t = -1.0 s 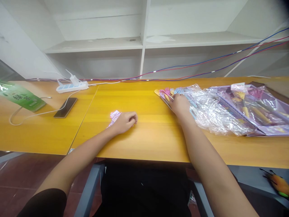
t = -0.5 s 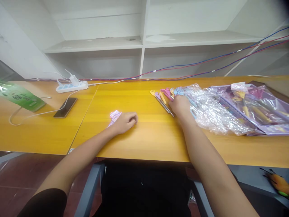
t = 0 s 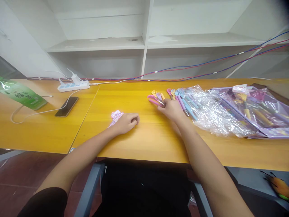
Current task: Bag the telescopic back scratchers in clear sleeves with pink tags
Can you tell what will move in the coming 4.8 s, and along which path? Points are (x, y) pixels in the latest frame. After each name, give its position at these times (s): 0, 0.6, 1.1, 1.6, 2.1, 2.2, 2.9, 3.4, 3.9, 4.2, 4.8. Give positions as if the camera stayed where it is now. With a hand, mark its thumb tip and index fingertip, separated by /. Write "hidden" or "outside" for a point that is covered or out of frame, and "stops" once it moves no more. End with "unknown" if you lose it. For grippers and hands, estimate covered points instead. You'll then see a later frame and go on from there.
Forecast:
pink telescopic back scratcher: (160, 102) (140, 116) (161, 102) (160, 104) (160, 104) (160, 104) (160, 105) (160, 106) (158, 106) (156, 109) (150, 109)
pink handle grip: (154, 102) (131, 112) (132, 108) (136, 116) (136, 116) (136, 116) (136, 117) (137, 118) (135, 117) (134, 117) (130, 115)
left hand: (133, 122)/(137, 124) (134, 107)/(135, 113) (133, 108)/(136, 108) (140, 116)/(142, 115) (140, 117)/(142, 115) (140, 117)/(141, 116) (141, 115)/(142, 120) (142, 116)/(142, 122) (141, 116)/(143, 114) (140, 117)/(142, 115) (128, 109)/(131, 111)
right hand: (159, 107)/(161, 108) (136, 119)/(142, 122) (162, 95)/(160, 102) (164, 95)/(162, 102) (163, 96)/(162, 102) (162, 97)/(162, 102) (161, 100)/(161, 104) (160, 100)/(161, 105) (184, 89)/(171, 96) (183, 89)/(176, 97) (168, 95)/(167, 101)

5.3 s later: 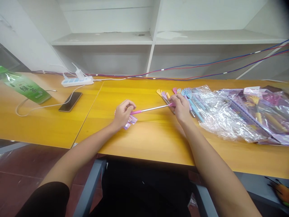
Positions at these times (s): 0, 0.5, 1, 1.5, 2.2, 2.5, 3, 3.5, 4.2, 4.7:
pink telescopic back scratcher: (154, 108) (151, 110) (149, 112) (148, 113) (147, 114) (147, 114) (147, 115) (146, 114) (145, 112) (152, 96)
pink handle grip: (133, 113) (133, 114) (133, 114) (134, 114) (134, 115) (135, 115) (135, 116) (133, 114) (130, 109) (118, 96)
left hand: (132, 107)/(135, 109) (132, 107)/(135, 110) (133, 108)/(135, 110) (133, 108)/(135, 111) (134, 109)/(136, 112) (135, 110)/(137, 112) (135, 110)/(137, 113) (142, 116)/(141, 111) (140, 113)/(140, 114) (124, 97)/(125, 97)
right hand: (170, 95)/(170, 101) (164, 99)/(165, 104) (159, 103)/(159, 107) (159, 104)/(156, 106) (156, 107)/(152, 106) (155, 107)/(152, 107) (154, 109)/(150, 107) (150, 113)/(149, 111) (148, 114)/(151, 119) (182, 93)/(183, 99)

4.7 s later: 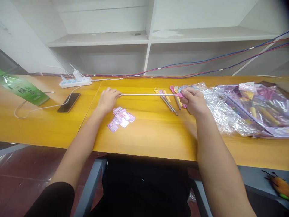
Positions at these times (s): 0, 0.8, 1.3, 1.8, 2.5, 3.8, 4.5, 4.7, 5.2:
pink telescopic back scratcher: (149, 95) (162, 88) (154, 85) (152, 91) (139, 99) (141, 105) (139, 110) (139, 107) (148, 90)
pink handle grip: (116, 95) (98, 86) (87, 81) (95, 88) (115, 95) (125, 108) (121, 107) (121, 104) (87, 87)
left hand: (121, 96)/(123, 97) (108, 85)/(107, 87) (89, 71)/(102, 83) (87, 78)/(92, 86) (116, 87)/(119, 94) (138, 104)/(137, 105) (140, 105)/(129, 112) (138, 102)/(128, 108) (98, 80)/(92, 91)
right hand: (178, 90)/(180, 96) (233, 87)/(238, 87) (224, 86)/(227, 85) (210, 92)/(214, 91) (152, 97)/(152, 103) (147, 102)/(147, 104) (143, 106)/(150, 114) (145, 101)/(152, 109) unknown

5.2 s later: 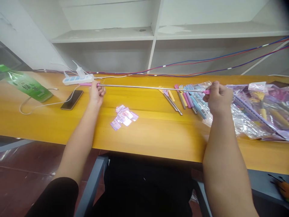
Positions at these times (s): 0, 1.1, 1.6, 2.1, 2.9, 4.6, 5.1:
pink telescopic back scratcher: (152, 88) (160, 92) (161, 94) (162, 94) (153, 94) (147, 96) (145, 98)
pink handle grip: (90, 84) (97, 88) (97, 90) (99, 91) (103, 94) (102, 95) (105, 97)
left hand: (101, 77)/(95, 88) (102, 77)/(104, 91) (112, 84)/(104, 95) (113, 84)/(106, 95) (118, 87)/(111, 97) (119, 88)/(114, 99) (121, 91)/(115, 101)

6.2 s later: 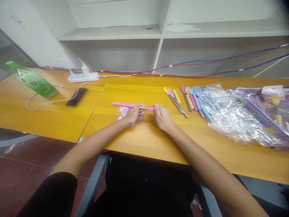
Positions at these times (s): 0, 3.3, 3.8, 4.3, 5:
pink telescopic back scratcher: (144, 108) (158, 100) stops
pink handle grip: (125, 105) (147, 107) stops
left hand: (143, 100)/(135, 111) (147, 108)/(142, 115) stops

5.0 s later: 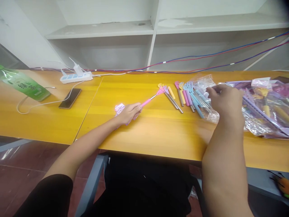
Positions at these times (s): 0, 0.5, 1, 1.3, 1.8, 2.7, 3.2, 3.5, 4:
pink telescopic back scratcher: (153, 97) (152, 96) (146, 87) (132, 84) (137, 86) (187, 85) (140, 92) (146, 89) (155, 86)
pink handle grip: (143, 104) (143, 104) (140, 102) (131, 98) (135, 101) (173, 91) (145, 103) (149, 101) (155, 98)
clear plastic sleeve: (208, 87) (235, 66) outside (167, 84) (153, 97) (140, 104) (132, 99) (134, 99) (139, 98)
left hand: (143, 106)/(138, 113) (142, 105)/(138, 113) (142, 105)/(140, 108) (141, 104)/(134, 105) (146, 114)/(137, 107) (145, 110)/(140, 99) (134, 96)/(123, 95) (133, 95)/(123, 94) (142, 109)/(134, 109)
right hand: (208, 91)/(208, 94) (244, 77)/(234, 82) outside (172, 76)/(172, 82) (152, 92)/(145, 97) (185, 80)/(178, 87) (136, 108)/(138, 102) (140, 103)/(142, 103) (145, 97)/(148, 100)

